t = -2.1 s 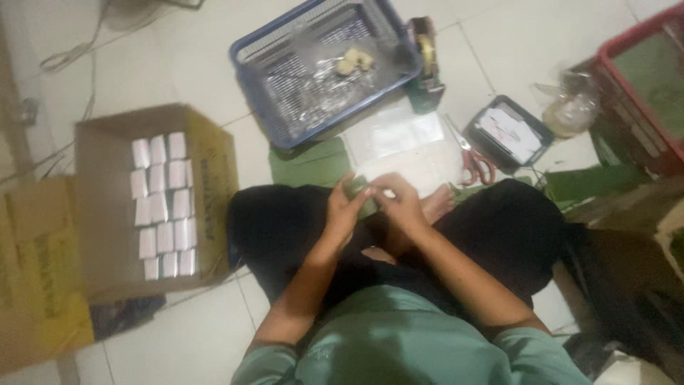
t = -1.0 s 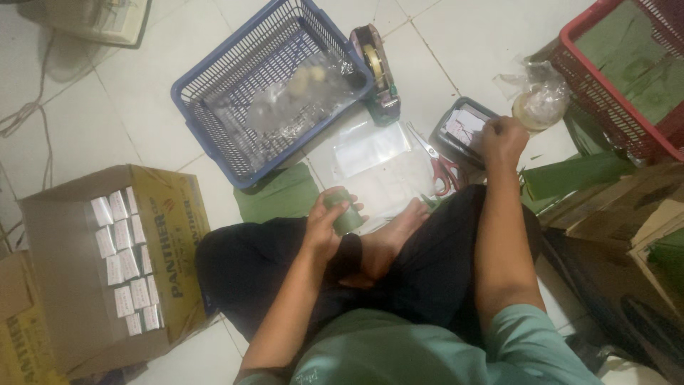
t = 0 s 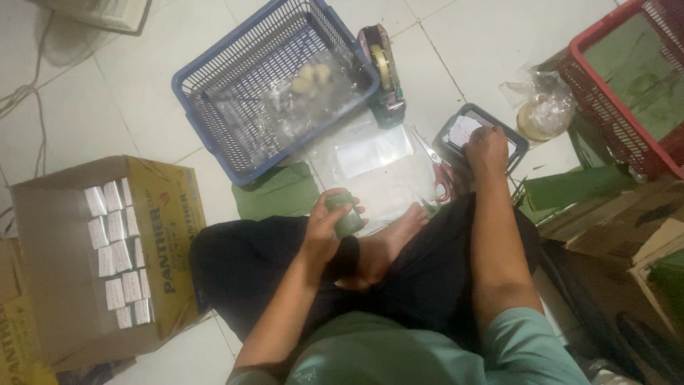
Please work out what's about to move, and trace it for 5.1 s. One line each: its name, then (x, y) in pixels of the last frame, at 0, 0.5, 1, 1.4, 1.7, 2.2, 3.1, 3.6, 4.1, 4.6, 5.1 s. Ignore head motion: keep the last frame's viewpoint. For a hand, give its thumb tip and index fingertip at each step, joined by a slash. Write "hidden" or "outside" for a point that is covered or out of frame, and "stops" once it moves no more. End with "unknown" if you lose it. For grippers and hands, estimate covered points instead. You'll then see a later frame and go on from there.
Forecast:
green leaf-wrapped packet: (344, 214) (348, 212) (344, 209) (313, 212) (288, 229) (279, 239) (340, 223) (340, 208) (327, 182) (312, 198) (279, 230)
white paper label with red print: hidden hidden hidden (436, 165) (327, 246) (283, 237) hidden hidden hidden hidden (298, 225)
left hand: (348, 207)/(345, 192) (350, 204)/(348, 189) (346, 203)/(342, 188) (317, 206)/(308, 188) (295, 225)/(283, 197) (284, 234)/(260, 202) (327, 215)/(330, 210) (324, 201)/(332, 196) (320, 191)/(313, 183) (312, 220)/(309, 210) (290, 256)/(283, 244)
right hand: (468, 139)/(473, 133) (472, 134)/(473, 136) (472, 131)/(474, 133) (445, 158)/(443, 154) (329, 238)/(322, 235) (292, 230)/(288, 221) (367, 178)/(365, 165) (388, 91)/(389, 96) (404, 106)/(405, 106) (326, 204)/(327, 177) (313, 221)/(298, 210)

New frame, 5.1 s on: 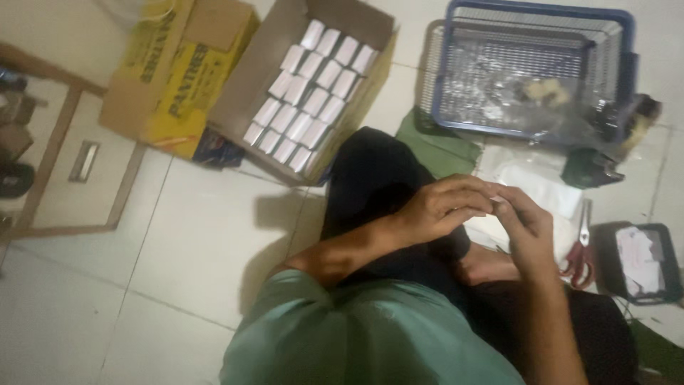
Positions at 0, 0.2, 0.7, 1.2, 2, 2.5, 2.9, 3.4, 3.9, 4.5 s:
green leaf-wrapped packet: (486, 190) (465, 190) (299, 151) hidden hidden hidden hidden hidden hidden hidden
white paper label with red print: (498, 199) (471, 187) hidden hidden hidden hidden hidden hidden hidden hidden
translucent plastic wrapping sheet: (502, 230) (502, 230) (502, 230) (502, 230) (502, 230) (502, 230) (518, 225) (499, 227) (498, 221) (492, 220)
crumpled clear plastic liner: (529, 98) (529, 98) (529, 98) (529, 98) (529, 98) (529, 98) (529, 98) (529, 98) (535, 79) (527, 77)
left hand: (480, 216)/(489, 203) (454, 207)/(461, 172) (317, 153)/(304, 137) (313, 160)/(307, 153) (392, 114)/(394, 101) (507, 251)/(502, 243) (512, 229)/(506, 219) (519, 214)/(501, 217) (541, 50)/(545, 44) (552, 103)/(552, 102)
right hand: (497, 206)/(494, 187) (470, 201)/(471, 175) (472, 178)/(485, 155) (482, 185)/(494, 163) (577, 234)/(586, 233) (571, 223)/(573, 220) (567, 214)/(570, 213) (514, 219)/(506, 220) (515, 218)/(510, 213) (504, 217)/(502, 215)

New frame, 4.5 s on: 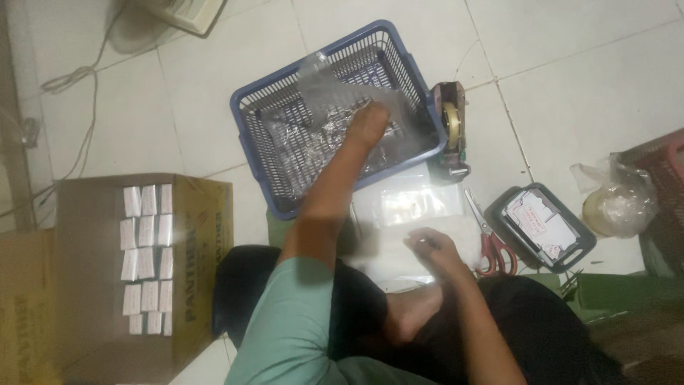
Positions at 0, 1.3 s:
translucent plastic wrapping sheet: (404, 247) (372, 278)
left hand: (385, 115)/(386, 112) (380, 242)/(377, 242)
right hand: (410, 242)/(409, 238) (386, 255)/(392, 229)

